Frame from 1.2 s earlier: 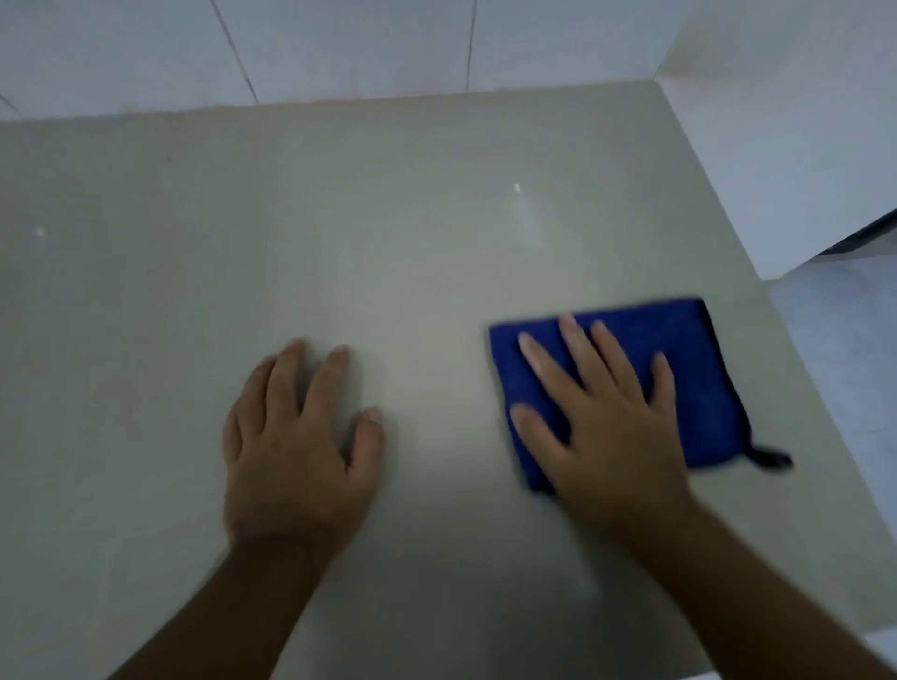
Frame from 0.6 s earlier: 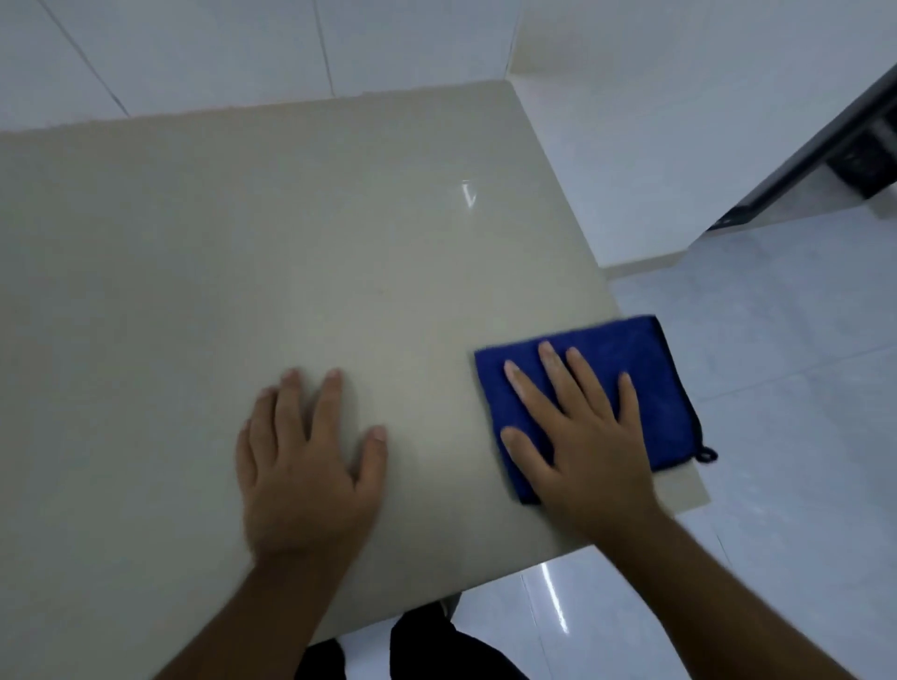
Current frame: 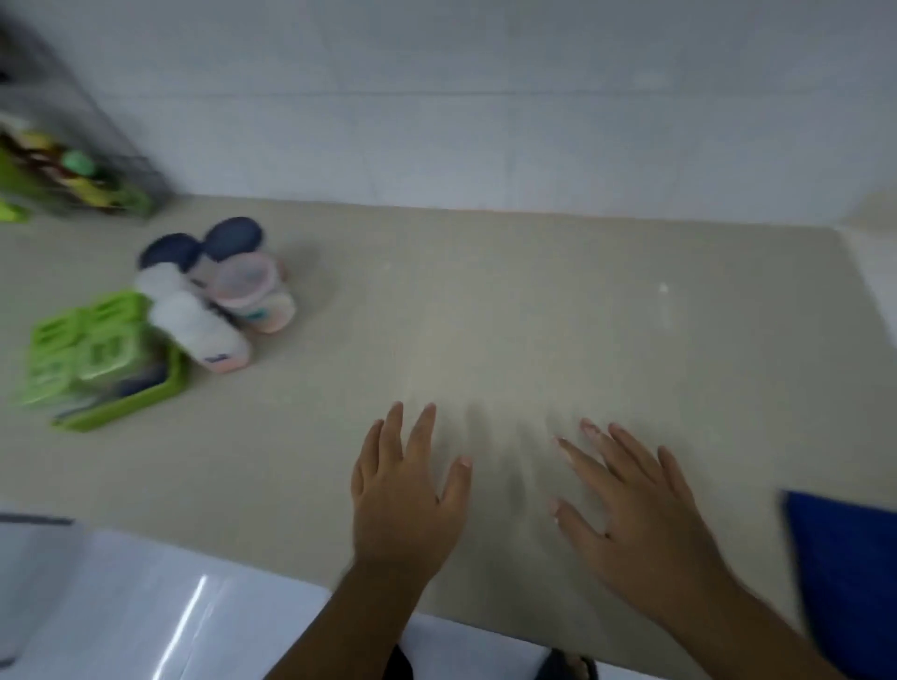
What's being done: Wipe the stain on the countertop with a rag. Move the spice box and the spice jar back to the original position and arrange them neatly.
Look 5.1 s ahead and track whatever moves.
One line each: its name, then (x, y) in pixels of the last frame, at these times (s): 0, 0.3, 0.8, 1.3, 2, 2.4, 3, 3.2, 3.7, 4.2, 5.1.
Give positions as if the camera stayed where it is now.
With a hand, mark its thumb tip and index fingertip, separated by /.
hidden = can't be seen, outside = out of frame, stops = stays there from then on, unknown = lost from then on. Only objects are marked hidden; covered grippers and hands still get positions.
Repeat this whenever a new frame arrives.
green spice box with four containers: (104, 362) (104, 362) (87, 352) (41, 341) (273, 268) (371, 268) (383, 215) (379, 204) stops
jar with blue lid: (172, 262) (172, 262) (172, 262) (172, 262) (172, 262) (172, 262) (172, 262) (172, 262) (180, 266) (186, 256) (449, 272)
jar with blue lid: (234, 244) (234, 244) (234, 244) (234, 244) (234, 244) (234, 244) (234, 244) (234, 244) (234, 244) (248, 236) (507, 281)
left hand: (462, 458)/(429, 405) (169, 414)/(129, 382) (46, 360)/(30, 348) outside/(5, 348) (201, 280)/(229, 258) (332, 278)/(336, 243) (346, 215)/(354, 194) (339, 181)/(329, 176) (178, 256)/(186, 211) (168, 265)/(177, 226) (445, 285)/(443, 260)
right hand: (563, 501)/(553, 434) (222, 442)/(246, 395) (48, 345)/(150, 347) (15, 329)/(69, 339) (303, 295)/(332, 285) (400, 294)/(401, 289) (403, 226)/(417, 237) (397, 201)/(407, 216) (180, 245)/(206, 221) (192, 242)/(213, 205) (465, 278)/(499, 262)

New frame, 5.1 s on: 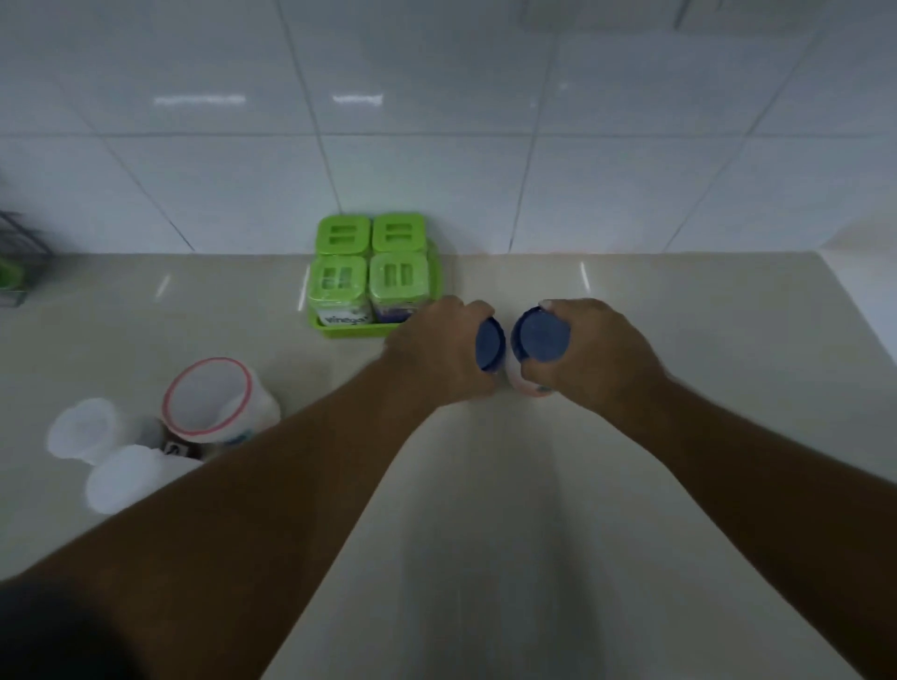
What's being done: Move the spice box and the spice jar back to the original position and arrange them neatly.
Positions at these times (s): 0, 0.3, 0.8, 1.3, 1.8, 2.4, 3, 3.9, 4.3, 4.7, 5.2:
jar with blue lid: (479, 351) (481, 296) (477, 258) (466, 248) stops
jar with blue lid: (538, 348) (532, 305) (529, 255) stops
small white-capped bottle of brown spice: (105, 432) (105, 432) (105, 432) (105, 432) (105, 432) (114, 409) (493, 350) (579, 262) stops
clear jar with red-rimmed lid: (219, 404) (219, 404) (219, 404) (219, 404) (219, 404) (235, 408) (617, 330) (628, 261) stops
white salt bottle: (136, 478) (136, 478) (136, 478) (136, 478) (136, 478) (136, 478) (136, 478) (136, 478) (136, 478) (151, 490) (576, 337)
left hand: (498, 383)/(483, 345) (496, 312)/(481, 290) (473, 259)/(470, 258) (461, 241)/(452, 217) (149, 415)/(127, 372) (84, 423)/(90, 368) (516, 337)/(509, 293) (618, 239)/(605, 191) (136, 385)/(140, 379) outside/(16, 453) (419, 337)/(412, 339)
right hand: (519, 371)/(537, 333) (517, 318)/(537, 284) (511, 256)/(528, 231) (506, 237)/(517, 242) (237, 444)/(213, 367) (186, 469)/(188, 395) (616, 370)/(616, 314) (636, 273)/(633, 230) (230, 489)/(235, 415) (120, 510)/(91, 455) (576, 350)/(571, 292)

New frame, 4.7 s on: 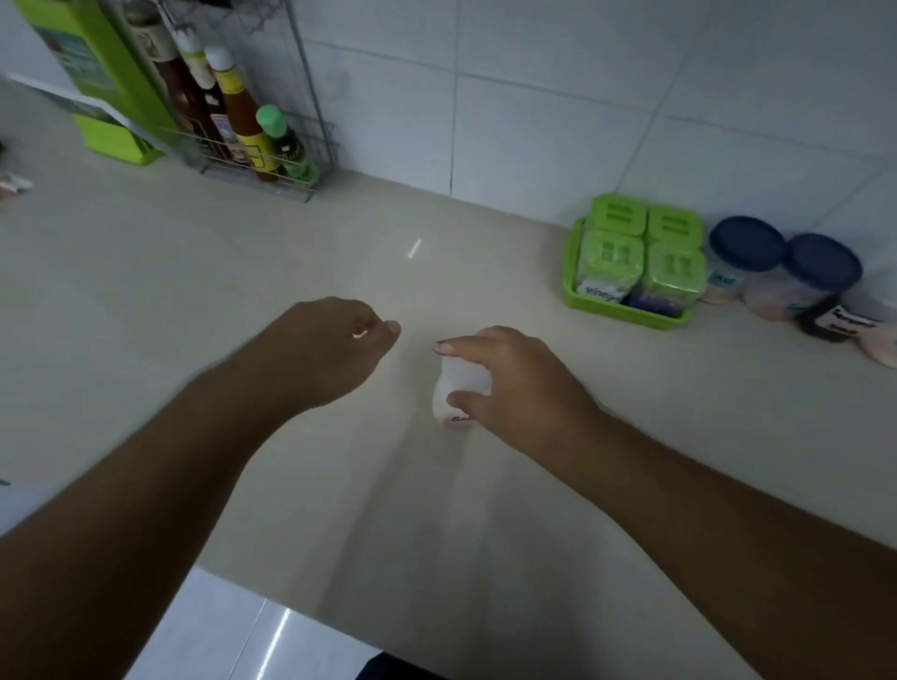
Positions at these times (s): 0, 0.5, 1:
white salt bottle: (461, 390) outside outside
left hand: (397, 316)/(382, 324) (786, 332)/(751, 332) outside
right hand: (451, 398)/(433, 344) outside outside

